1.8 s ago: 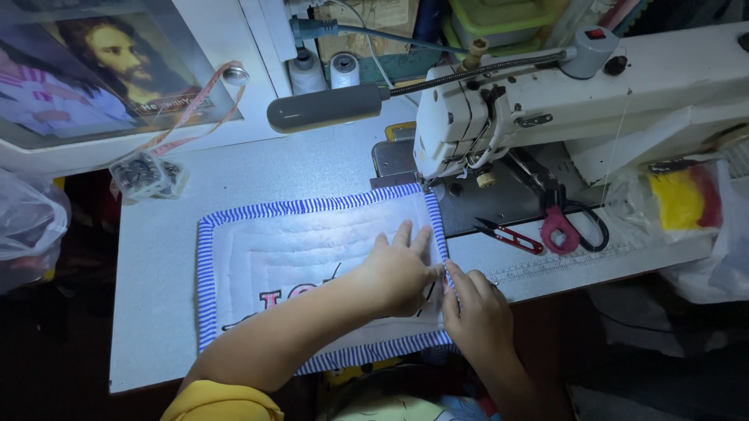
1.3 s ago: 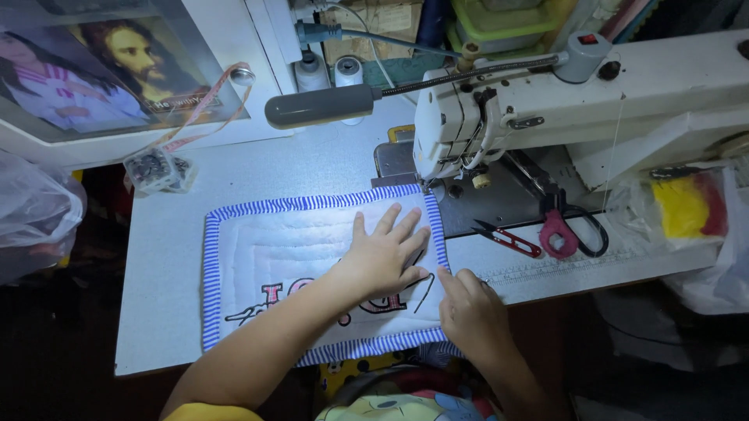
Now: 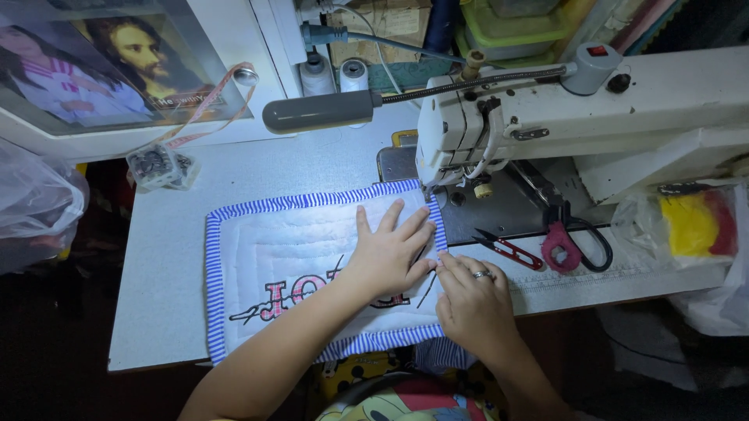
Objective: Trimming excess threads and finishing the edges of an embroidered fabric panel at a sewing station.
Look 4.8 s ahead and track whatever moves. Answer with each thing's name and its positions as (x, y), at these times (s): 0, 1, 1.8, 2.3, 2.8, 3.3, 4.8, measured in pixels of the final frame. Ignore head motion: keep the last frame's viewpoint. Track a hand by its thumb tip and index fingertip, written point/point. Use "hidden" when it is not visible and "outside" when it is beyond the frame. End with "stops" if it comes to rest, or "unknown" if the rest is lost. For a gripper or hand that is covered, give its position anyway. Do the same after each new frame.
white embroidered fabric panel with blue striped binding: (329, 275) (323, 244) (324, 226) (324, 221) stops
red thread snips: (513, 251) (513, 251) (513, 251) (513, 251) (513, 251) (503, 240) (472, 278)
left hand: (436, 261)/(434, 222) (425, 234)/(420, 202) (363, 233)/(348, 200) (322, 251)/(307, 214) (448, 328)/(454, 283) (445, 298)/(451, 290) (442, 319)/(441, 312)
right hand: (445, 296)/(436, 266) (442, 266)/(435, 242) (465, 272)/(464, 237) (471, 310)/(466, 274) (520, 313)/(518, 295) (509, 252)/(502, 239) (472, 287)/(469, 264)

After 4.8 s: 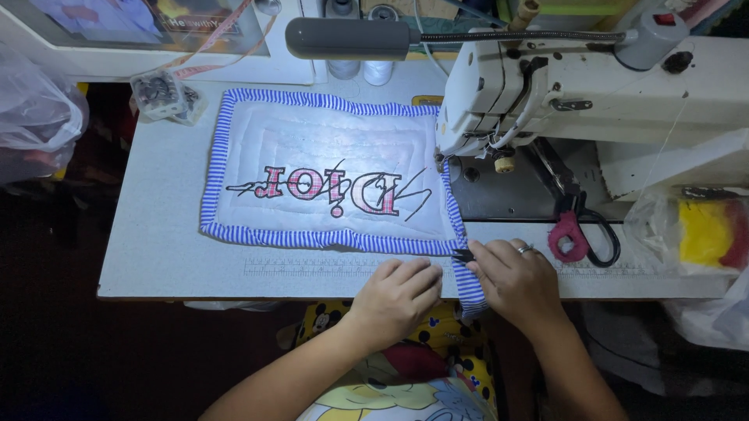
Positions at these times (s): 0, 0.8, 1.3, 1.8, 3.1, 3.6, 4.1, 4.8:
white embroidered fabric panel with blue striped binding: (332, 174) (336, 171) (336, 171) (336, 169) (336, 169) (336, 169) (336, 169) (313, 171)
red thread snips: (473, 256) (462, 254) (460, 248) (517, 229) (507, 244) stops
left hand: (438, 291)/(438, 285) (437, 308)/(439, 293) (435, 310)/(440, 294) (435, 299)/(436, 302) outside outside outside/(624, 410) (445, 346)/(446, 320)
right hand: (472, 265)/(472, 241) (488, 266)/(464, 246) (485, 258)/(464, 243) (512, 239)/(524, 213) (563, 367)/(546, 348) unknown

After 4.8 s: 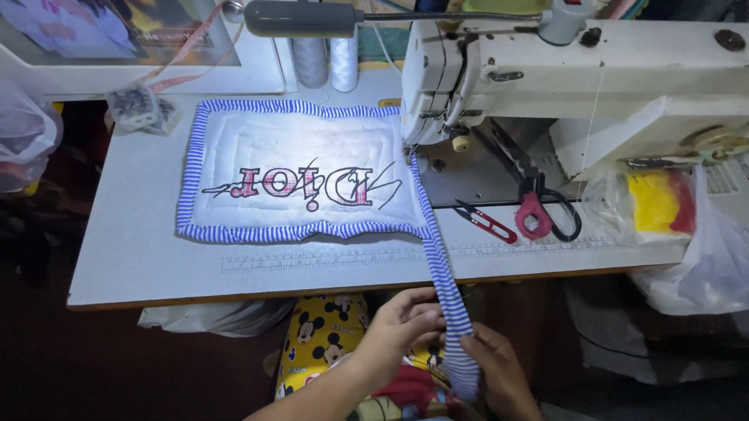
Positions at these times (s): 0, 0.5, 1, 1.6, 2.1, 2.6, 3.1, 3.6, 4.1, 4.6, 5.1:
left hand: (440, 315)/(439, 295) (439, 291)/(448, 291) (438, 303)/(431, 311) (428, 241)/(412, 232) (425, 234)/(422, 216) (437, 240)/(421, 215) (431, 242)/(422, 214) (435, 242)/(419, 215) (441, 242)/(419, 213) (449, 260)/(420, 218) (437, 260)/(444, 245)
right hand: (461, 339)/(447, 333) (468, 288)/(474, 262) (434, 243)/(434, 219) (445, 224)/(441, 210) (464, 251)/(455, 229) (457, 248)/(456, 225) (454, 253)/(454, 229) (450, 239)/(444, 230) (430, 240)/(446, 237) (447, 242)/(446, 239) (442, 247)/(445, 236)

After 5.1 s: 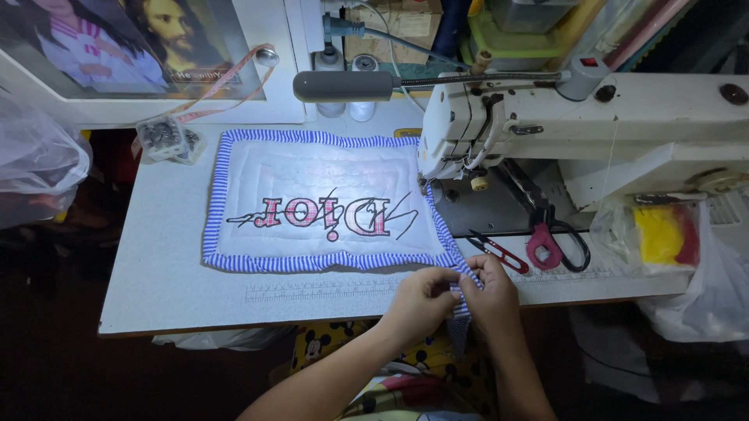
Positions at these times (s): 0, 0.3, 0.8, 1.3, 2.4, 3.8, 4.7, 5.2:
left hand: (456, 292)/(462, 276) (441, 227)/(452, 225) (442, 238)/(444, 234) (438, 255)/(445, 247) (418, 264)/(445, 252) (412, 279)/(430, 237) (432, 278)/(437, 230) (415, 288)/(428, 252)
right hand: (460, 277)/(462, 266) (467, 276)/(459, 267) (453, 270)/(459, 259) (453, 280)/(451, 260) (453, 308)/(461, 292) (440, 270)/(443, 248) (450, 249)/(446, 234) (440, 255)/(432, 247)

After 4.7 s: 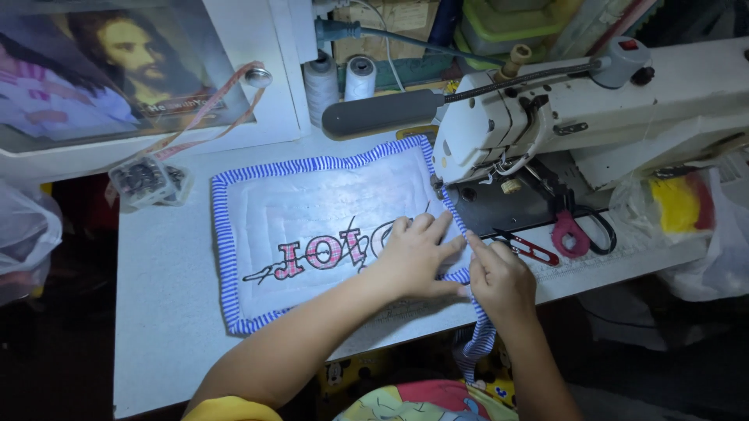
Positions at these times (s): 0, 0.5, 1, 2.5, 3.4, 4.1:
white embroidered fabric panel with blue striped binding: (335, 230) (334, 230) (334, 230) (325, 205) stops
left hand: (469, 292)/(461, 237) (455, 307)/(456, 262) (444, 284)/(450, 243) (436, 242)/(441, 215) (432, 246)/(448, 235) (424, 247)/(439, 241)
right hand: (479, 256)/(470, 239) (469, 264)/(458, 255) (468, 263)/(457, 250) (455, 238)/(453, 209) (474, 255)/(471, 233) (469, 263)/(460, 242)

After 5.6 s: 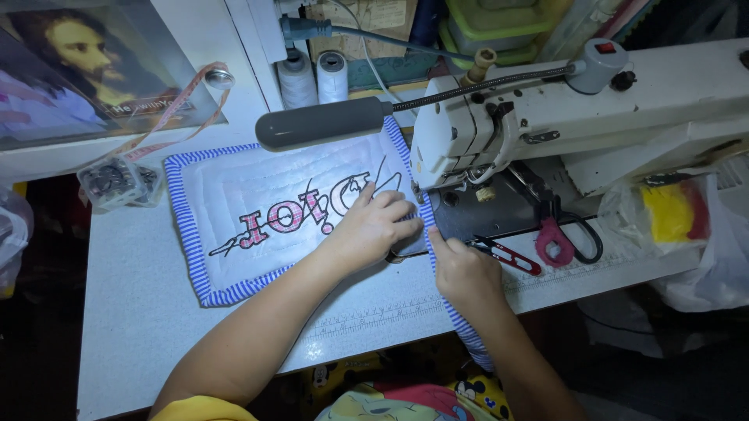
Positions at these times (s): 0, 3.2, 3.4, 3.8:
white embroidered fabric panel with blue striped binding: (297, 207) (305, 230) (305, 230) (305, 219)
right hand: (444, 254)/(431, 233) (477, 273)/(478, 250) stops

